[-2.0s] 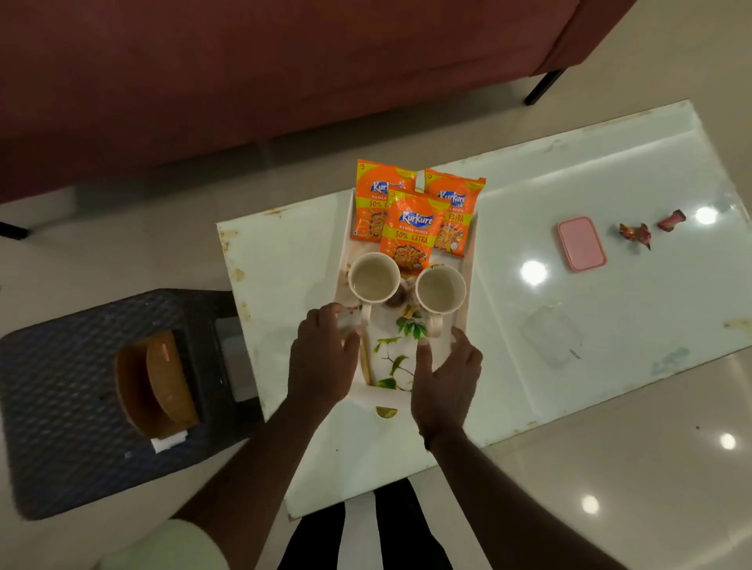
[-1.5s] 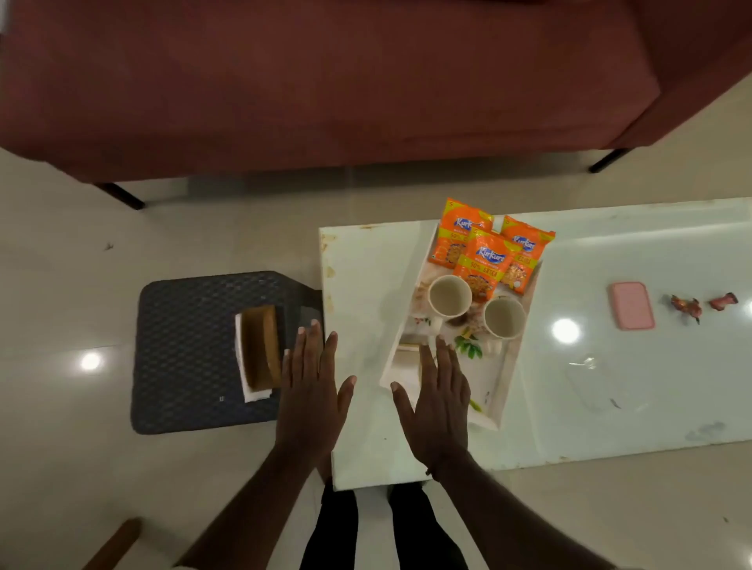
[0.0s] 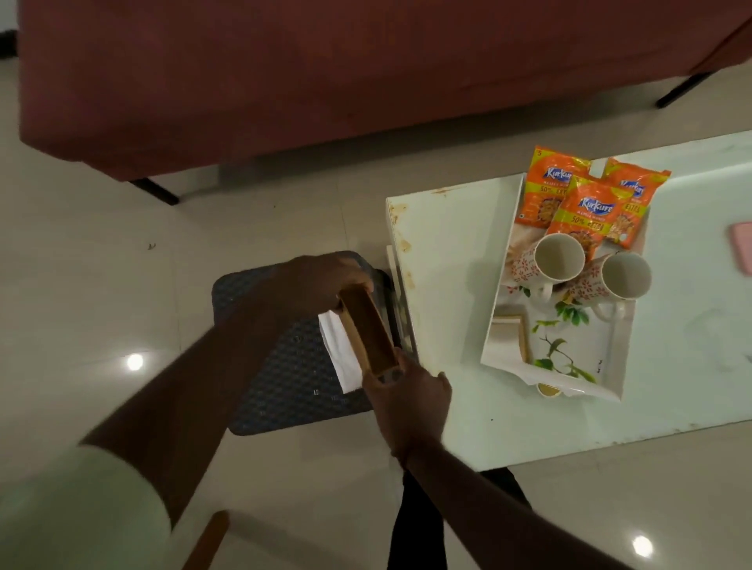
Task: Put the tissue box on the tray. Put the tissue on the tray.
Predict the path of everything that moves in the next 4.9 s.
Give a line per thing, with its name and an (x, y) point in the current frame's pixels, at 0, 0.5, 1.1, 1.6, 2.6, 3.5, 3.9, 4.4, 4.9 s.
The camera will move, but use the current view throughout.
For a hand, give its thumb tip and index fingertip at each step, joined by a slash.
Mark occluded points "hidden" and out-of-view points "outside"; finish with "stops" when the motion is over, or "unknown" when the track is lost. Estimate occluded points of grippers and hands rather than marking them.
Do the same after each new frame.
brown wooden tissue holder: (369, 331) (539, 356) (564, 348) (559, 349) stops
folded white tissues: (340, 350) (340, 350) (340, 350) (340, 350) (340, 350) (383, 342) (549, 374) (593, 357) (577, 342)
left hand: (348, 305)/(353, 300) (517, 367)/(515, 330) (546, 352)/(546, 320) (533, 361)/(534, 317) (321, 318)/(304, 310) (361, 325)/(343, 301) (510, 397)/(511, 363) (557, 348)/(557, 341) (536, 334)/(539, 323)
right hand: (367, 367)/(384, 356) (581, 383)/(589, 342) (601, 369)/(604, 340) (603, 379)/(619, 346) (338, 391)/(364, 343) (413, 376)/(411, 366) (595, 398)/(594, 381) (637, 375)/(635, 365) (620, 360)/(620, 351)

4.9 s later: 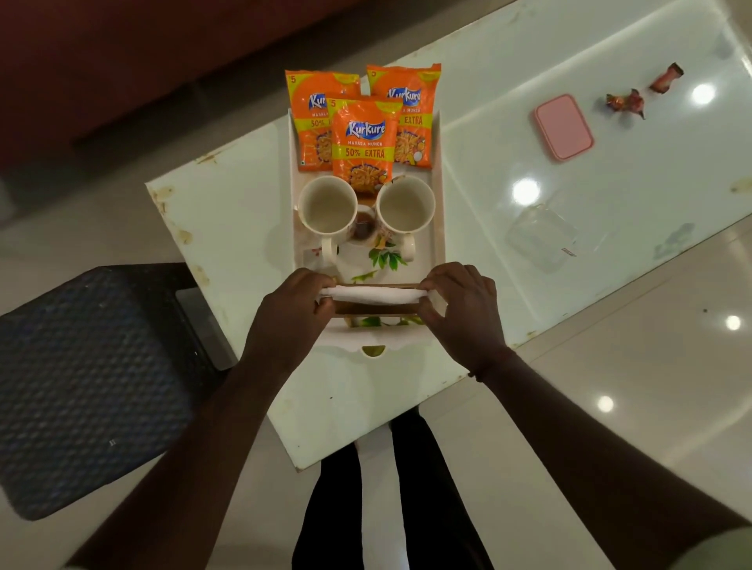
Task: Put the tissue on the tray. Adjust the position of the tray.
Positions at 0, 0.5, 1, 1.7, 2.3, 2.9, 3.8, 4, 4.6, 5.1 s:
folded white tissues: (374, 295) (377, 301) (299, 250) stops
white serving tray: (368, 230) (368, 230) (368, 230) (368, 230) (368, 230) (369, 238) (343, 168) (351, 168) (371, 198) (370, 208)
left hand: (325, 301)/(326, 288) (330, 304)/(335, 296) (321, 345)/(303, 302) (357, 382)/(347, 375) (378, 354)/(377, 347) (376, 358)/(369, 352) (216, 268)/(223, 268) (218, 242)/(222, 245) (250, 255)/(250, 255) (253, 261)/(254, 261)
right hand: (422, 300)/(424, 289) (422, 304)/(427, 292) (443, 319)/(453, 278) outside (370, 19)/(375, 77) (364, 101)/(374, 118) (445, 54)/(432, 85) (486, 90)/(470, 107) (479, 129)/(465, 148) (474, 137)/(459, 157)

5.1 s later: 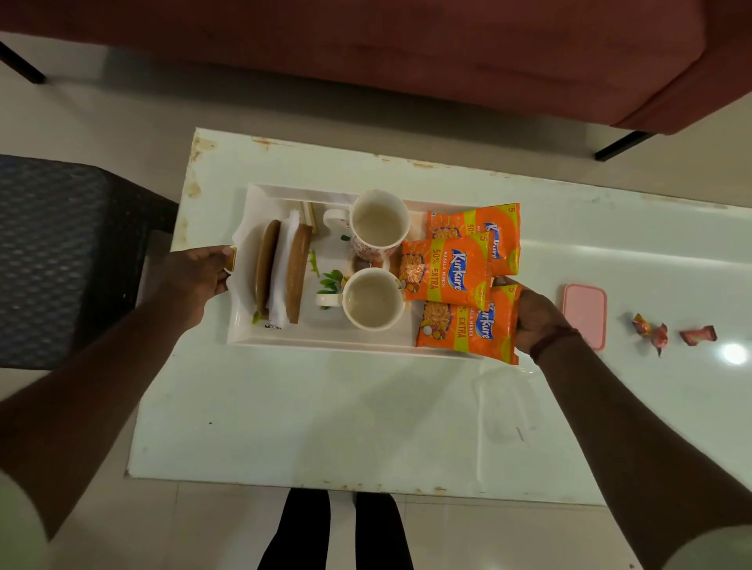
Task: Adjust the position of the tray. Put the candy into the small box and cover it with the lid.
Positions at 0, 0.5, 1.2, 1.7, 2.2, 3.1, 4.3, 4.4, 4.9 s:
red wrapped candies: (664, 335) (664, 335) (664, 335) (664, 335) (664, 328) (651, 372) (585, 402) stops
small clear plastic box: (508, 404) (508, 404) (508, 404) (508, 404) (508, 404) (526, 405) (550, 401) (547, 397) (539, 391)
pink plastic lid: (585, 314) (585, 314) (585, 314) (585, 314) (585, 314) (585, 314) (584, 312) (578, 306) (611, 305)
left hand: (233, 249)/(235, 250) (282, 286)/(258, 230) (515, 392)/(488, 327) (616, 425)/(577, 365) (557, 462)/(510, 419) (541, 412)/(524, 414) (556, 407)/(535, 399) (554, 403)/(533, 397) (543, 398)/(525, 393)
right hand: (498, 273)/(477, 280) (508, 312)/(537, 287) (561, 374)/(618, 326) (657, 387)/(713, 342) (650, 333)/(702, 305) (644, 369)/(635, 362) (580, 332)/(613, 306) (562, 324)/(605, 296) (628, 323)/(623, 318)

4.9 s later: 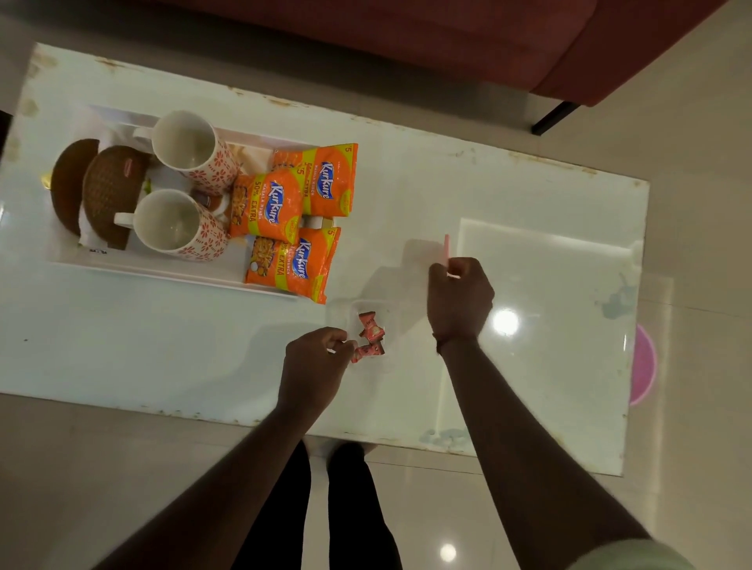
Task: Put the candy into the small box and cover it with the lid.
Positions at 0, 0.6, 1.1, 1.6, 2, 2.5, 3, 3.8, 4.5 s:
small clear plastic box: (368, 336) (360, 343) (365, 351) (370, 346) (374, 343) (373, 340) (373, 339) (378, 292) (378, 284)
pink plastic lid: (447, 256) (403, 331) (374, 333) (375, 338) (375, 340) (373, 335) (374, 336) (380, 285) (378, 274)
left hand: (352, 338)/(345, 334) (350, 339)/(344, 325) (347, 331)/(341, 320) (349, 337)/(343, 328) (352, 339)/(347, 339) (354, 305)/(351, 306) (356, 310)/(345, 309) (353, 309)/(352, 308) (346, 305)/(352, 324)
right hand: (442, 269)/(445, 266) (429, 340)/(432, 322) (400, 342)/(396, 326) (399, 346)/(397, 333) (392, 345)/(390, 347) (397, 317)/(393, 314) (399, 320)/(398, 318) (400, 313)/(400, 306) (400, 301)/(413, 301)

